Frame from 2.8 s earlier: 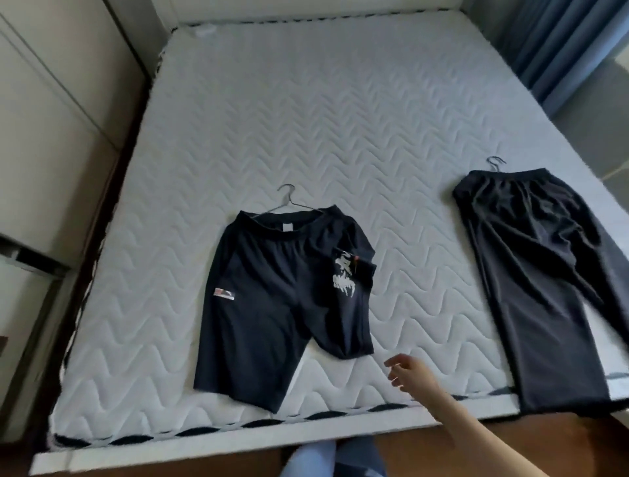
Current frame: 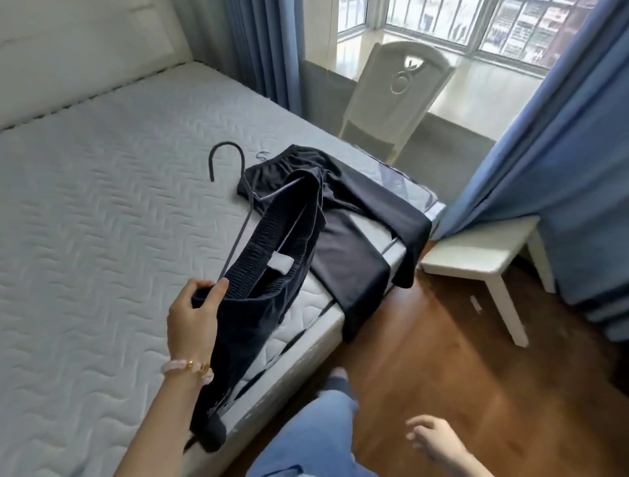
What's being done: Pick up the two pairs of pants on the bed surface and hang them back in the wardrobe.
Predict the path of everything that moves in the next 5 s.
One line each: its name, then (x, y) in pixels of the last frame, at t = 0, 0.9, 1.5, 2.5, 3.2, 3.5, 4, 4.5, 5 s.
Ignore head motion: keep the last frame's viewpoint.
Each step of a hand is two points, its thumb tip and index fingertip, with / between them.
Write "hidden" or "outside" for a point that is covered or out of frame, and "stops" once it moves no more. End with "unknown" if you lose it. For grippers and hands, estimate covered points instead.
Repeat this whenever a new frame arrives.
navy shorts on purple hanger: hidden (307, 196) (289, 186) (280, 230) (280, 205) (274, 181) (307, 240) outside hidden
black trousers on purple hanger: (344, 221) (344, 221) (344, 221) (338, 218) (336, 208) (326, 185) (312, 204) (269, 346) outside

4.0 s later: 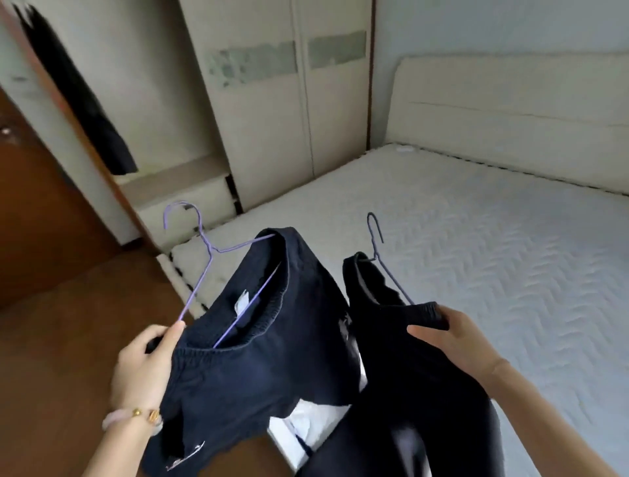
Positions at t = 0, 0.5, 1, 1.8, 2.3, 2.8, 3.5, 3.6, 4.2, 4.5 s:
navy shorts on purple hanger: (265, 354) outside outside outside (12, 160) (66, 124) (126, 65) (126, 60) (90, 32) (82, 24)
black trousers on purple hanger: (418, 403) (189, 351) outside (59, 212) (90, 171) (121, 129) (163, 79) (161, 71) (116, 32) (105, 21)
left hand: (180, 321)/(178, 336) outside outside outside (9, 146)/(11, 150) (70, 114)/(70, 112) (127, 66)/(124, 68) (124, 60)/(121, 59) (86, 13)/(87, 15) outside
right hand: (407, 330)/(408, 326) (115, 287)/(111, 285) outside (21, 160)/(23, 159) (71, 132)/(72, 132) (105, 96)/(108, 97) (151, 62)/(155, 64) (147, 56)/(151, 58) (101, 5)/(102, 9) outside

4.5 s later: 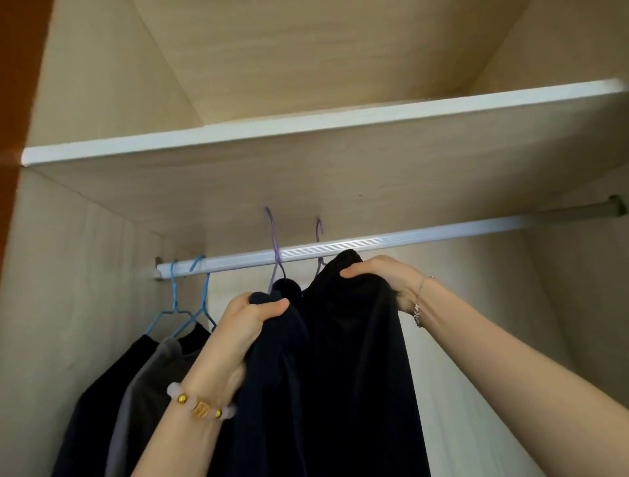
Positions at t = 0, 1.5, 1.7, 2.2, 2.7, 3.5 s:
navy shorts on purple hanger: (270, 393) (260, 417) (254, 427) outside outside (299, 453)
black trousers on purple hanger: (359, 379) (368, 409) (357, 419) outside outside outside
gray T-shirt on blue hanger: (149, 403) (149, 403) (149, 403) (149, 403) (149, 403) (185, 472)
left hand: (292, 301)/(290, 306) (277, 342)/(274, 343) (273, 344)/(273, 347) (264, 380)/(267, 351) (207, 342)/(210, 324) (133, 364)/(144, 352)
right hand: (339, 279)/(339, 284) (352, 328)/(345, 326) (349, 333)/(344, 331) (344, 345)/(352, 349) (243, 326)/(272, 315) (287, 322)/(288, 309)

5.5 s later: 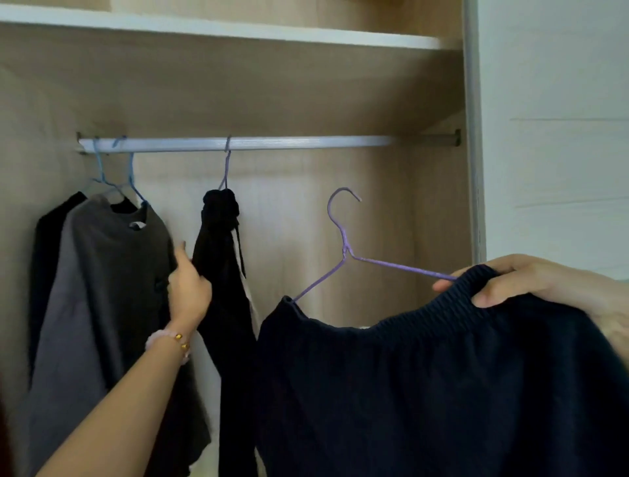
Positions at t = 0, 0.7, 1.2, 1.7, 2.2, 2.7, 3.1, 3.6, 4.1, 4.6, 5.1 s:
navy shorts on purple hanger: hidden (312, 284) (277, 261) (303, 272) (307, 269) (348, 268) (395, 258) (407, 263) (393, 259) (376, 215) (376, 215)
black trousers on purple hanger: hidden (230, 297) (231, 276) (242, 270) (239, 271) (244, 265) (273, 254) (318, 254) (335, 258) (311, 250) (301, 253)
gray T-shirt on blue hanger: (108, 325) (108, 325) (108, 325) (108, 325) (108, 325) (108, 325) (108, 325) (108, 325) (108, 325) (108, 325) (125, 292)

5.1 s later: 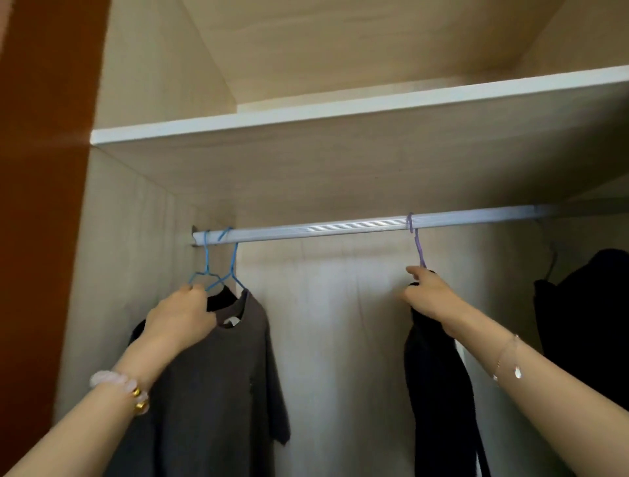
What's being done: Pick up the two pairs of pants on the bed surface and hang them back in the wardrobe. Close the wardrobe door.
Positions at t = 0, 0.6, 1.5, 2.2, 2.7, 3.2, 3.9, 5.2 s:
black trousers on purple hanger: (440, 388) (474, 387) (481, 386) (466, 379) (468, 379) (481, 390) (530, 458) (530, 458)
gray T-shirt on blue hanger: (211, 388) (269, 383) (340, 383) (328, 384) (317, 380) (323, 400) (354, 455) (354, 455)
left hand: (208, 311)/(199, 299) (272, 325)/(285, 314) (325, 313)/(326, 295) (316, 307)/(329, 300) (317, 305)/(328, 303) (328, 317)/(325, 287) outside outside
right hand: (405, 294)/(405, 266) (460, 307)/(447, 290) (464, 307)/(449, 283) (454, 308)/(441, 283) (461, 310)/(446, 290) (475, 301)/(475, 274) outside outside

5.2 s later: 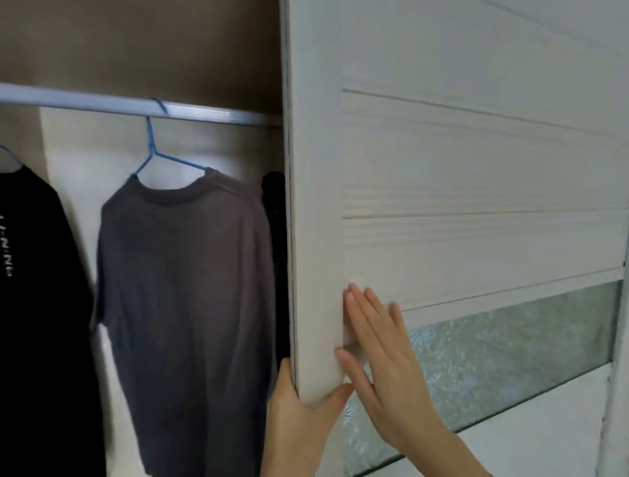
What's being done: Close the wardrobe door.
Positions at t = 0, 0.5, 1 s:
white sliding wardrobe door: (457, 266) (235, 272) (93, 320)
left hand: (361, 386)/(318, 357) (95, 462)/(23, 405) outside
right hand: (336, 343)/(342, 288) (122, 408)/(104, 356) outside

